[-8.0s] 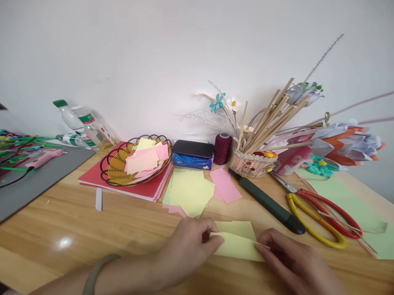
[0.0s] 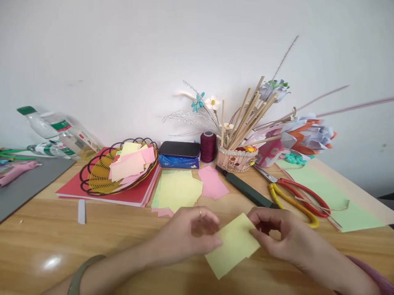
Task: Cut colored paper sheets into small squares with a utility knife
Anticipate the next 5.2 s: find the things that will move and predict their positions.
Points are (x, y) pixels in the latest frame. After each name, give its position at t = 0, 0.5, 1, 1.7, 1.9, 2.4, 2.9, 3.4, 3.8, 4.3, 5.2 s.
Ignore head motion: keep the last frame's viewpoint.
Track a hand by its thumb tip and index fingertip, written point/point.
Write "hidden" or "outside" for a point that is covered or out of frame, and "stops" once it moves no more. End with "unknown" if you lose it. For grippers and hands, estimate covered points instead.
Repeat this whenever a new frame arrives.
yellow paper sheet: (233, 245) (219, 234) (218, 235) (221, 236) (222, 220) (226, 221) (225, 231) (230, 221) stops
left hand: (222, 243)/(221, 232) (225, 215)/(211, 216) (227, 217)/(213, 218) (222, 234)/(217, 221) (208, 220)/(213, 207) (217, 233)/(225, 234) (228, 246)/(227, 246) (228, 241)/(224, 243) (219, 231)/(218, 237) (213, 258)/(212, 259) (212, 257)/(210, 265)
right hand: (245, 230)/(248, 240) (229, 217)/(233, 223) (229, 216)/(233, 225) (230, 210)/(231, 219) (236, 205)/(238, 213) (237, 209)/(238, 218) (243, 224)/(247, 232) (252, 232)/(265, 247) (242, 246)/(225, 237) (243, 245)/(226, 240) (248, 252)/(228, 242)

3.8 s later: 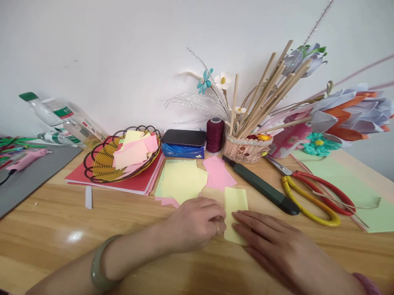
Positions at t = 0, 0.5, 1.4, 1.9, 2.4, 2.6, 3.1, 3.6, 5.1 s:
yellow paper sheet: (236, 213) (236, 212) (236, 212) (237, 212) (236, 213) (237, 213) (236, 212) (235, 225) (235, 236)
left hand: (225, 224)/(223, 229) (218, 250)/(216, 251) (216, 249)/(214, 257) (216, 252)/(211, 258) (214, 253)/(222, 243) (214, 251)/(221, 243) (217, 251)/(223, 241) (219, 265)/(224, 254) (232, 236)/(231, 220)
right hand: (249, 242)/(231, 231) (251, 240)/(232, 233) (256, 248)/(234, 235) (253, 247)/(232, 235) (251, 248)/(228, 235) (251, 249)/(228, 235) (247, 248)/(225, 231) (241, 231)/(234, 210) (250, 242)/(234, 207)

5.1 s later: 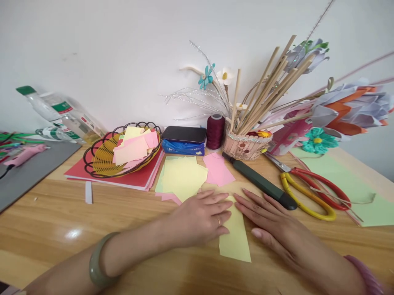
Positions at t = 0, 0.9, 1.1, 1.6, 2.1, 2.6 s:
yellow paper sheet: (234, 230) (233, 223) (233, 226) (232, 225) (231, 221) (231, 226)
left hand: (231, 230)/(230, 215) (241, 266)/(242, 260) (239, 272)/(241, 264) (237, 265)/(235, 257) (245, 272)/(245, 260) (240, 275)/(243, 265)
right hand: (249, 235)/(233, 203) (259, 222)/(233, 204) (263, 221)/(234, 203) (269, 276)/(235, 253) (272, 264)/(244, 234) (256, 207)/(235, 195)

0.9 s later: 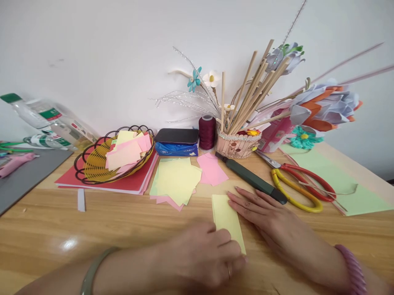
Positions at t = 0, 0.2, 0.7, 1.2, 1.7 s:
left hand: (235, 262)/(236, 256) (233, 268)/(236, 260) (231, 262)/(229, 254) (239, 268)/(239, 256) (235, 272)/(238, 262)
right hand: (252, 218)/(227, 203) (255, 217)/(227, 201) (262, 270)/(228, 250) (265, 258)/(236, 231) (248, 204)/(228, 193)

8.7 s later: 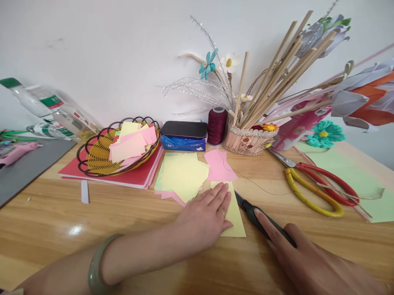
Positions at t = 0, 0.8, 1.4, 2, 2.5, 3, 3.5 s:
yellow paper sheet: (233, 212) (233, 216) (228, 216) (226, 168) stops
dark green utility knife: (265, 221) (262, 201) (270, 175) (276, 165) (270, 172) (312, 191) (312, 191)
yellow paper sheet: (186, 177) (186, 177) (186, 177) (194, 181) (193, 178) (230, 208) (240, 231)
left hand: (232, 223)/(229, 195) (233, 223)/(229, 200) (218, 196)/(219, 188) (194, 181)/(196, 170) (187, 172)/(191, 174) (205, 192)/(202, 190) (214, 245)/(216, 254)
right hand: (300, 262)/(256, 210) (278, 217)/(260, 190) (274, 182)/(262, 165) (279, 179)/(271, 157) (268, 187)/(265, 165) (264, 211)/(256, 204) (276, 259)/(265, 257)

